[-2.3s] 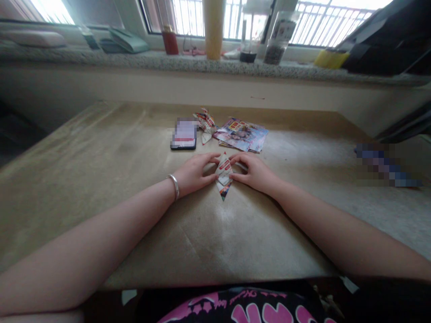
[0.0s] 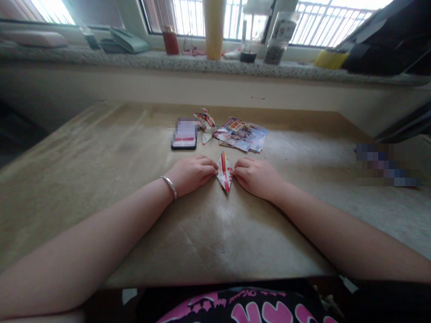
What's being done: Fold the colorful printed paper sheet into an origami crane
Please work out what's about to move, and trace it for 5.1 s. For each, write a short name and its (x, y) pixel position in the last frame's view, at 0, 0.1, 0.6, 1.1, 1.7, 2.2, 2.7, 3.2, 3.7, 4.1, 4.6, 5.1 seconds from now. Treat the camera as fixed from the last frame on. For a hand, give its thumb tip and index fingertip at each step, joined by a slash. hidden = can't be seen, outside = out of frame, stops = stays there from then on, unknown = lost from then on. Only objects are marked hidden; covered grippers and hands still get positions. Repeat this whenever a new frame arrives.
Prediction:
left hand: (215, 174)/(217, 176) (214, 174)/(217, 176) (213, 177)/(219, 178) (218, 186)/(230, 180) (214, 178)/(221, 175) (212, 175)/(219, 171) (219, 181)/(225, 177) (212, 176)/(206, 178) (209, 174)/(199, 177) (210, 174)/(200, 177) (220, 180)/(227, 177) (218, 178)/(226, 177)
right hand: (235, 175)/(233, 177) (237, 175)/(235, 178) (233, 174)/(232, 175) (236, 173)/(228, 167) (239, 176)/(238, 177) (242, 172)/(238, 171) (235, 179)/(227, 180) (235, 180)/(232, 181) (235, 176)/(229, 177) (230, 176)/(226, 173) (230, 176)/(229, 175) (228, 178)/(229, 177)

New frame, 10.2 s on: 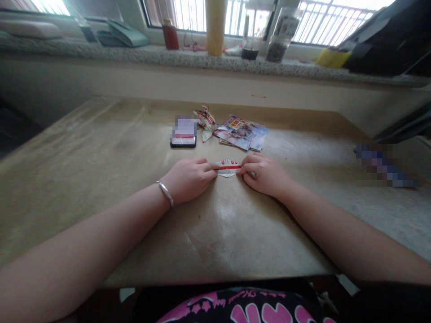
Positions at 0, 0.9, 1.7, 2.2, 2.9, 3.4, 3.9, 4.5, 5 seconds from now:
left hand: (210, 178)/(216, 176) (216, 176)/(220, 172) (221, 180)/(226, 170) (214, 182)/(223, 172) (220, 178)/(219, 177) (220, 177)/(216, 177) (220, 180)/(223, 178) (218, 181)/(230, 177) (220, 182)/(228, 177)
right hand: (245, 173)/(239, 176) (239, 177)/(228, 177) (232, 174)/(225, 173) (231, 176)/(224, 175) (229, 179)/(227, 177) (226, 180)/(227, 180) (230, 176)/(231, 178) (232, 174)/(231, 177) (234, 177)/(235, 176)

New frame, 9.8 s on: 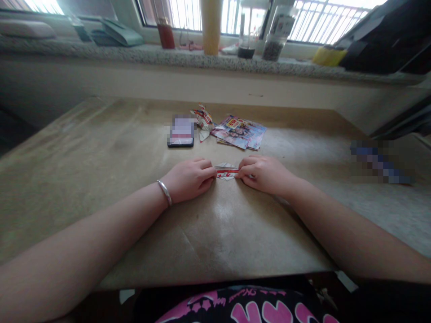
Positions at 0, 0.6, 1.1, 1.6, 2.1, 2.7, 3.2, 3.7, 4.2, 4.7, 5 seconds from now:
left hand: (212, 178)/(215, 178) (218, 181)/(218, 180) (213, 171)/(217, 162) (217, 175)/(218, 168) (221, 175)/(222, 169) (219, 171)/(219, 172) (219, 176)/(222, 176) (219, 175)/(223, 176) (218, 177)/(220, 180) (215, 175)/(220, 177) (215, 175)/(220, 176)
right hand: (242, 177)/(238, 180) (239, 175)/(238, 177) (231, 174)/(231, 165) (230, 175)/(232, 166) (231, 173)/(229, 170) (231, 173)/(230, 172) (232, 175)/(230, 176) (230, 175)/(228, 176) (230, 180)/(229, 180) (235, 174)/(232, 176) (232, 177)/(233, 176)

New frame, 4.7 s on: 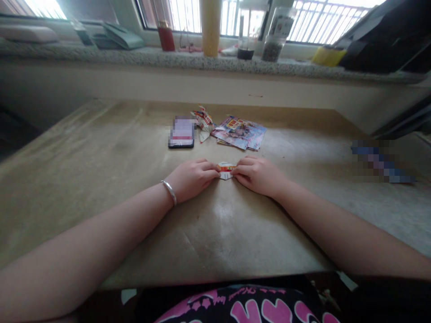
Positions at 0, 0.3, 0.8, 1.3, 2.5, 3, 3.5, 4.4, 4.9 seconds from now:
right hand: (235, 175)/(232, 177) (232, 178)/(233, 177) (227, 180)/(227, 177) (227, 175)/(227, 177) (228, 172)/(228, 175) (227, 171)/(228, 174) (228, 172)/(228, 174) (227, 172)/(228, 173) (229, 176)/(229, 176)

